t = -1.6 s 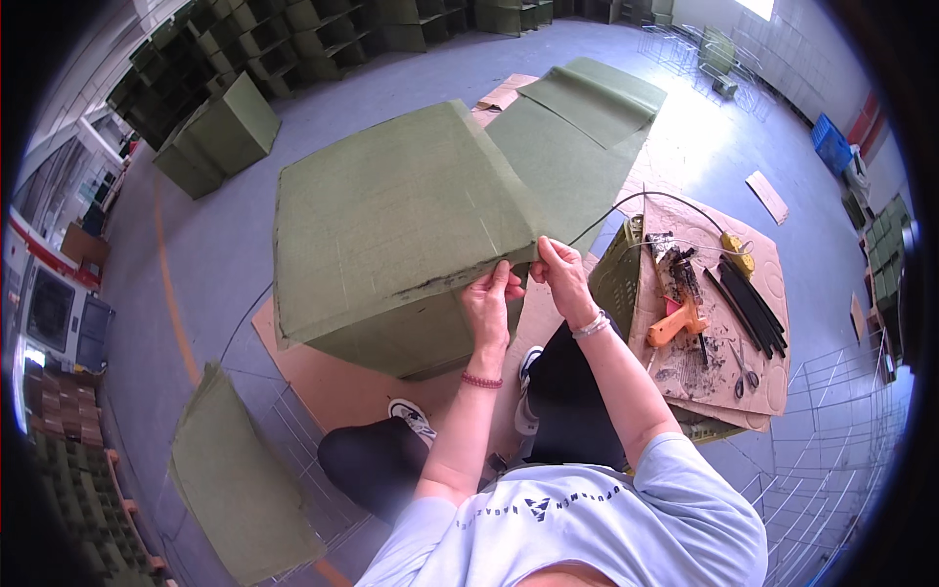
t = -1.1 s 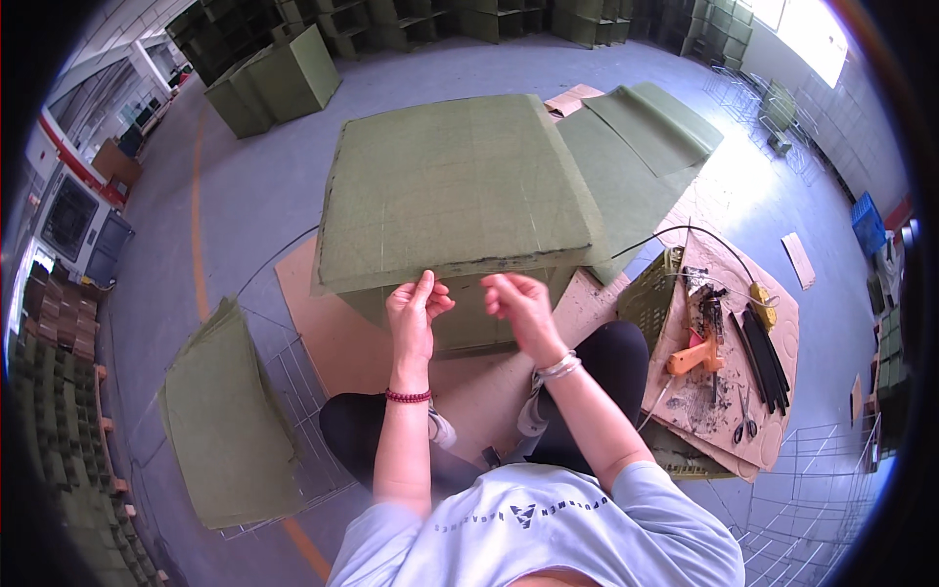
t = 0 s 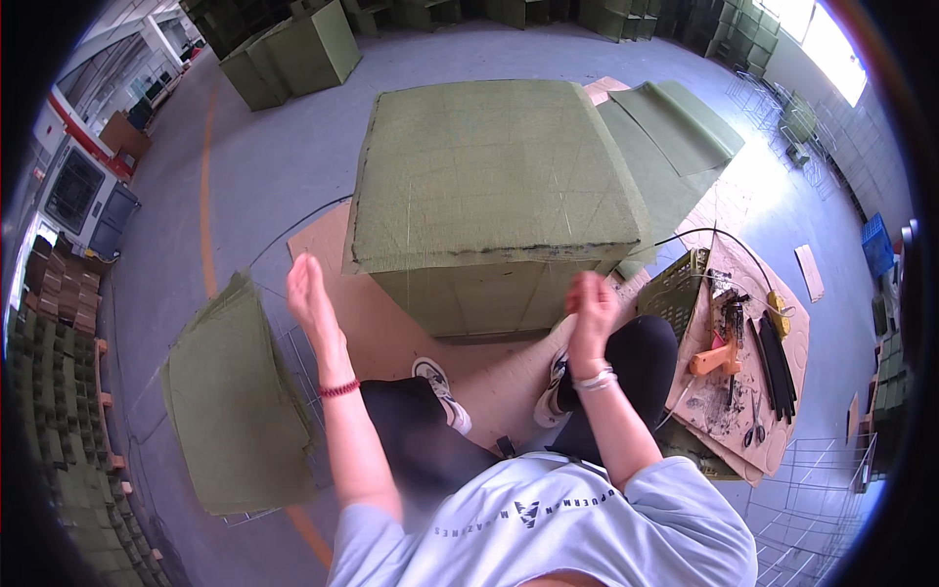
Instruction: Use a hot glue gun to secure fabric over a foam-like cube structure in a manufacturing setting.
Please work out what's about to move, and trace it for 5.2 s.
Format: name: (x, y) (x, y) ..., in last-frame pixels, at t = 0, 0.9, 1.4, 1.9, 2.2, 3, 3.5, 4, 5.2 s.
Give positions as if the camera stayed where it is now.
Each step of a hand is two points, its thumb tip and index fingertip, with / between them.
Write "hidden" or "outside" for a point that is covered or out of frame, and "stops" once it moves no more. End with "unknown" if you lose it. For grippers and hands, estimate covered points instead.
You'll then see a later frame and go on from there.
green fabric-covered cube: (491, 191) (527, 185) (520, 185) stops
left hand: (315, 258)/(320, 257) (470, 270)/(468, 303) (470, 188)/(441, 163) (429, 129)/(405, 109) (392, 108)/(381, 113) (524, 334)/(526, 328) (512, 282)/(520, 289) (515, 283)/(522, 289) (511, 295)/(516, 299)
right hand: (586, 271)/(575, 278) (575, 242)/(558, 258) (558, 248)/(547, 261) (560, 264)/(551, 284) (550, 267)/(543, 284) (546, 258)/(541, 276) (543, 263)/(537, 280) (534, 264)/(534, 281) (528, 278)/(522, 289)

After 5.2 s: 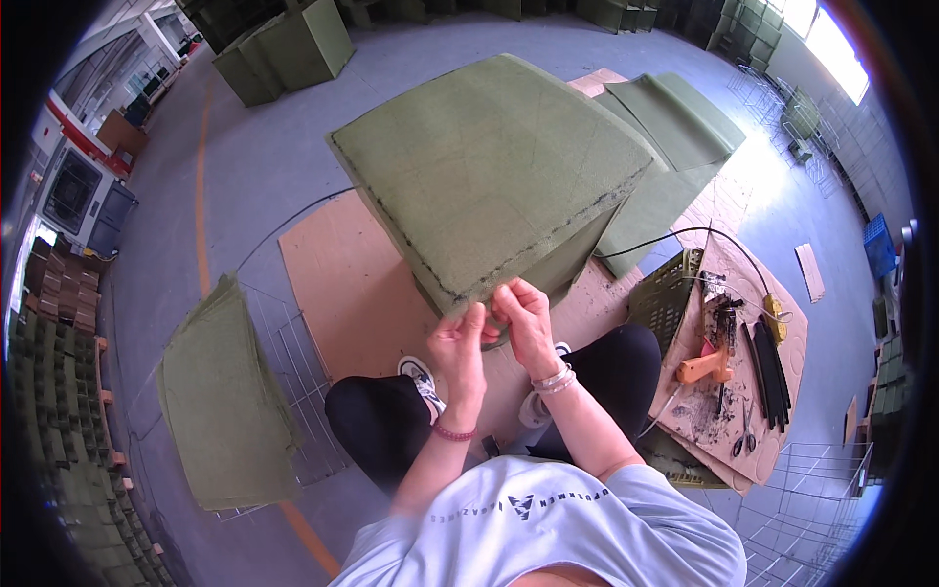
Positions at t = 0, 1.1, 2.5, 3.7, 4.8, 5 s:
green fabric-covered cube: (491, 183) (496, 178) (496, 187) (503, 177) (481, 205) (482, 208)
left hand: (480, 304)/(487, 308) (471, 300)/(478, 315) (453, 303)/(459, 308) (358, 229)/(371, 247) (315, 187)/(322, 195) (340, 173)/(342, 185)
right hand: (498, 286)/(493, 298) (482, 291)/(480, 300) (526, 251)/(522, 269) (539, 248)/(533, 271) (618, 216)/(597, 226) (613, 219)/(595, 221)

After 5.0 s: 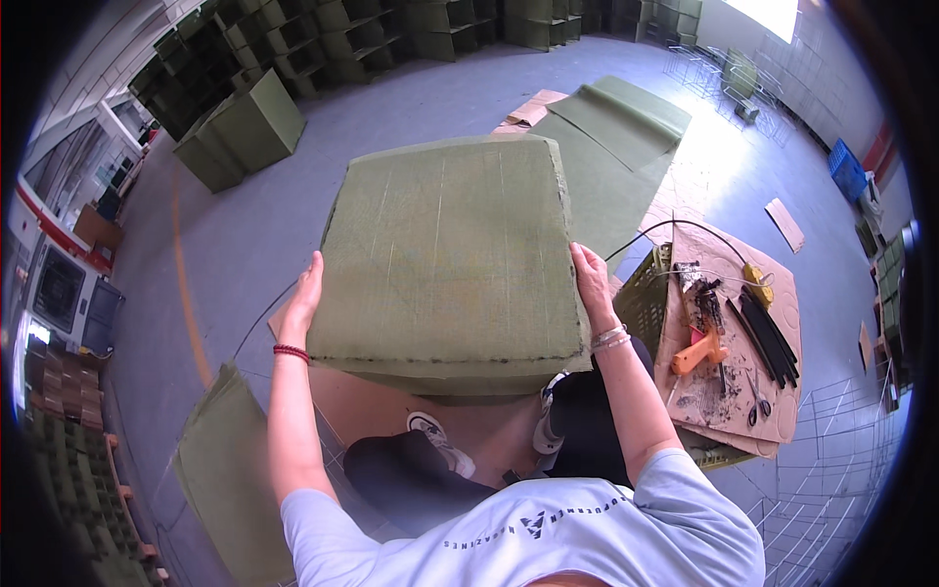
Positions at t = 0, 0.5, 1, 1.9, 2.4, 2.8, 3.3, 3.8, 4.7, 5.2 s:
orange hot glue gun: (706, 340) (706, 340) (706, 340) (694, 327) (637, 317) (628, 259) (613, 203) (599, 166) (625, 232) (644, 319)
left hand: (312, 254)/(317, 263) (315, 253)/(322, 263) (315, 253)/(303, 255) (553, 368)/(562, 352) (558, 370)/(564, 354) (559, 370)/(565, 356) (558, 371)/(563, 359) (557, 371)/(564, 359) (556, 369)/(563, 357) (554, 366)/(553, 356)
right hand: (571, 241)/(555, 247) (566, 236)/(552, 243) (679, 295)/(684, 297) (678, 371)/(684, 352) (638, 366)/(652, 343) (633, 304)/(643, 290) (618, 243)/(628, 232) (603, 202)/(616, 196) (635, 275)/(644, 257) (649, 364)/(659, 338)

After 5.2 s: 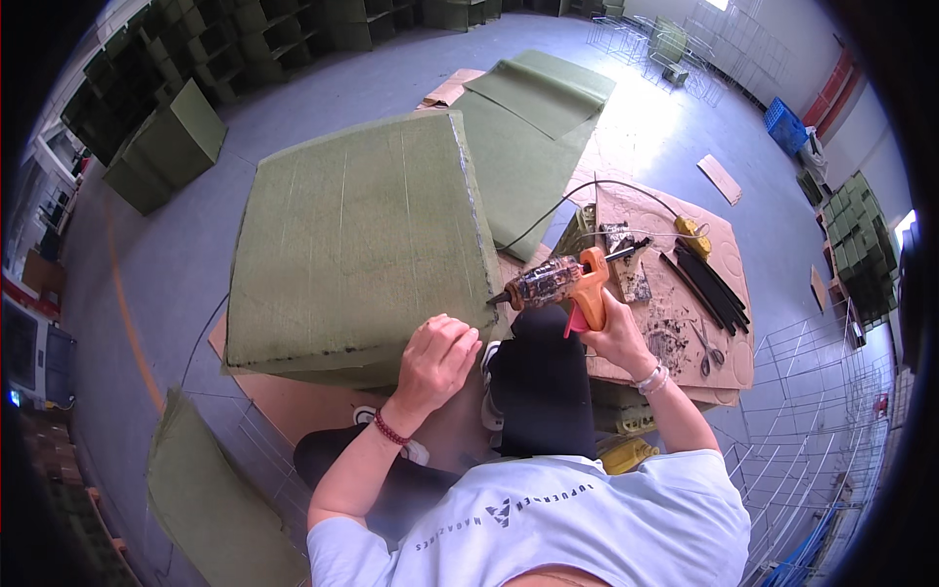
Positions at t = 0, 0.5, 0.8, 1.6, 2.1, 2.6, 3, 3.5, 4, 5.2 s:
orange hot glue gun: (569, 283) (561, 259) (554, 227) (654, 292) (643, 293) stops
left hand: (476, 343)/(473, 333) (475, 343)/(472, 334) (475, 344)/(474, 335) (469, 342)/(473, 334) (470, 344)/(475, 335) (470, 343)/(474, 334) (462, 342)/(466, 333) (453, 337)/(456, 330) (482, 351)/(488, 337) (434, 449)/(435, 365)
right hand: (582, 329)/(590, 301) (573, 307)/(584, 284) (568, 273)/(579, 258) (632, 300)/(643, 307) (578, 268)/(566, 286) (497, 284)/(487, 293) (666, 329)/(657, 341) (650, 444)/(635, 461) (688, 415)/(684, 420) (411, 406)/(402, 370)

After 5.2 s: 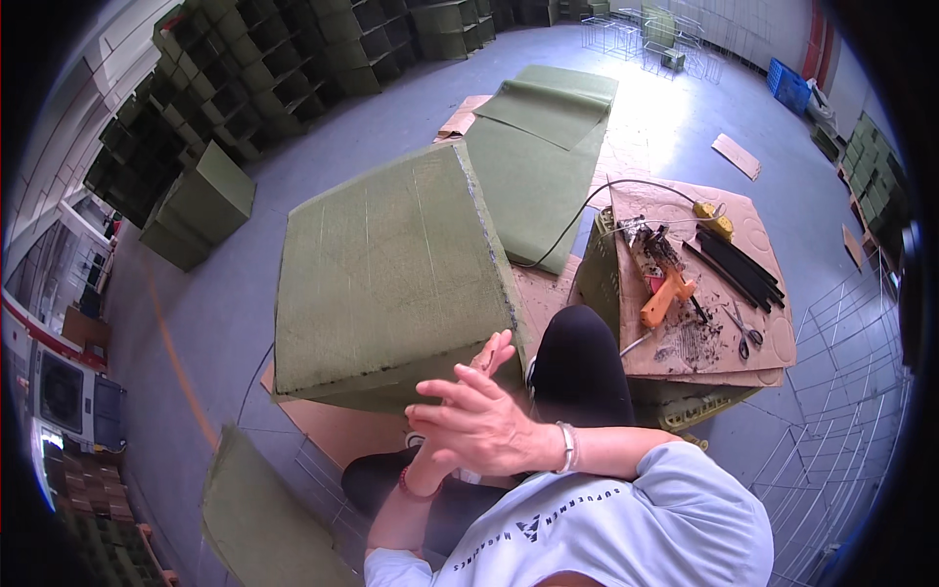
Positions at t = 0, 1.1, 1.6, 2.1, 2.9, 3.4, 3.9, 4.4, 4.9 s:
left hand: (460, 439)/(454, 360) (492, 385)/(505, 345) (500, 379)/(499, 342) (448, 334)/(404, 298) (467, 350)/(420, 306) (471, 351)/(423, 308) (471, 354)/(422, 312) (473, 359)/(426, 319) unknown
right hand: (443, 406)/(434, 373) (525, 380)/(515, 349) (499, 445)/(502, 431) (488, 302)/(502, 232) (464, 238)/(482, 199) (487, 187)/(500, 184) (472, 145)/(488, 158) (435, 133)/(467, 111) (440, 174)/(468, 144)

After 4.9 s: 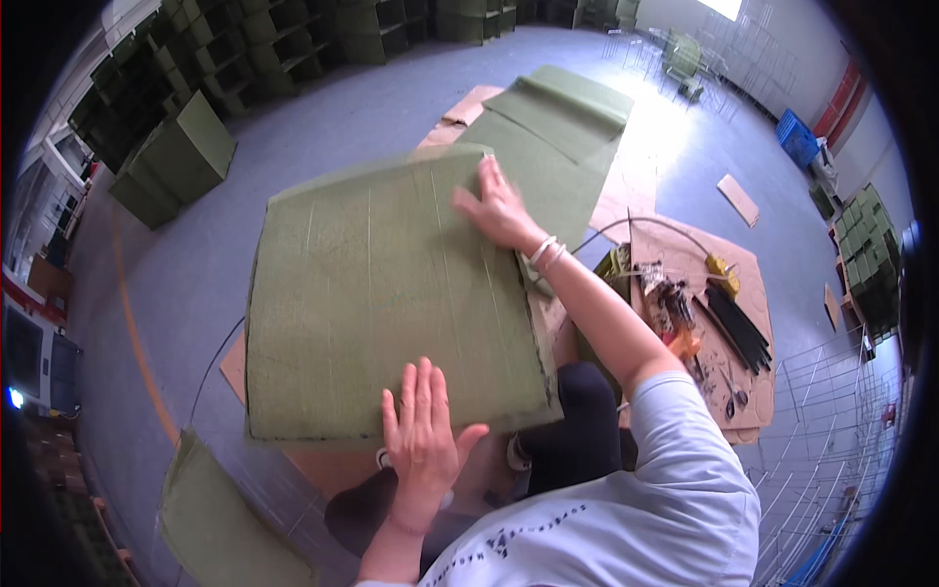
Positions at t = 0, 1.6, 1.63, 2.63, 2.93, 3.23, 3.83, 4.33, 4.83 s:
green fabric-covered cube: (393, 301) (394, 330) (397, 329) (390, 312) (390, 304) (389, 303) (388, 309) (387, 319) (391, 324)
right hand: (455, 192)/(488, 157) (502, 374)/(524, 303) (506, 373)/(527, 304) (478, 236)/(506, 204) (460, 169)/(489, 150) (459, 138)/(490, 132) (486, 249)/(512, 216) (520, 362)/(542, 312) (521, 365)/(540, 310)

